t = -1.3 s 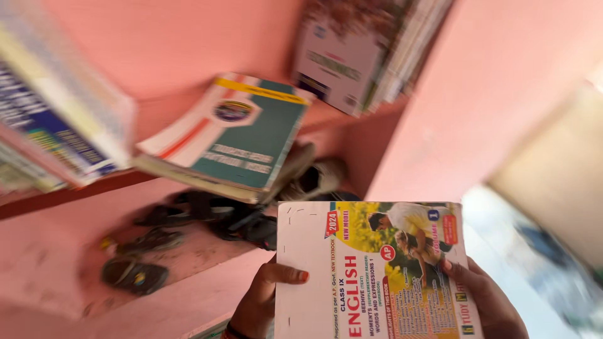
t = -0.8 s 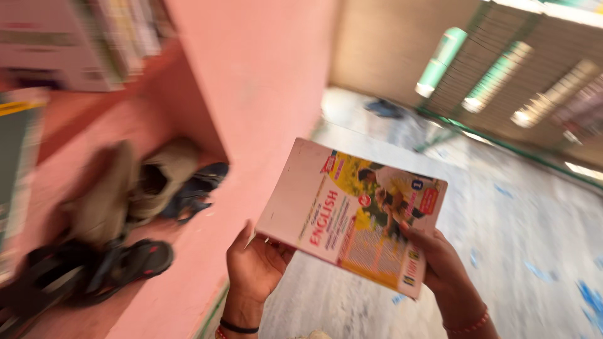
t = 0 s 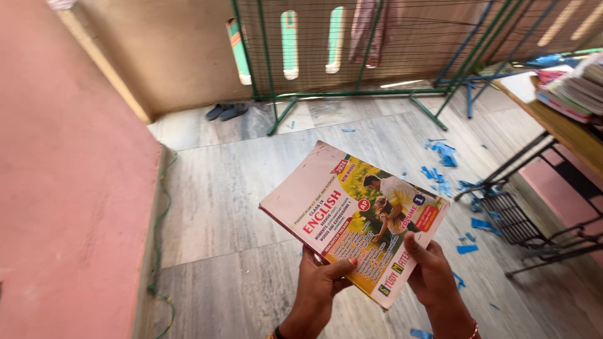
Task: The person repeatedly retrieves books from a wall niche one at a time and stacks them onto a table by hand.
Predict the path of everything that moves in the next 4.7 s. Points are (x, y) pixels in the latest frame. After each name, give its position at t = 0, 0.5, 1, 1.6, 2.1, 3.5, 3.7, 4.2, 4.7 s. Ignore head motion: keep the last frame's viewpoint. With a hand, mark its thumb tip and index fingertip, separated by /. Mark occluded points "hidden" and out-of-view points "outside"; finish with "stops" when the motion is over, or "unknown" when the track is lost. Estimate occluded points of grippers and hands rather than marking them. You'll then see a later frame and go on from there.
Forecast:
Class IX English study book: (355, 222) (421, 209) (473, 155) (519, 119) (567, 70) outside outside hidden hidden
left hand: (353, 260)/(330, 237) (384, 236)/(376, 208) (433, 168)/(431, 161) (453, 140)/(454, 140) (496, 96)/(494, 100) (520, 77)/(512, 65) (496, 82)/(488, 68) (418, 119)/(401, 105) (373, 209)/(342, 210)
right hand: (411, 236)/(395, 230) (494, 236)/(466, 235) (497, 208)/(479, 211) (531, 174)/(527, 179) (566, 131)/(560, 133) (524, 90)/(525, 82) (510, 86)/(510, 79) (433, 97)/(429, 89) (342, 187)/(329, 180)

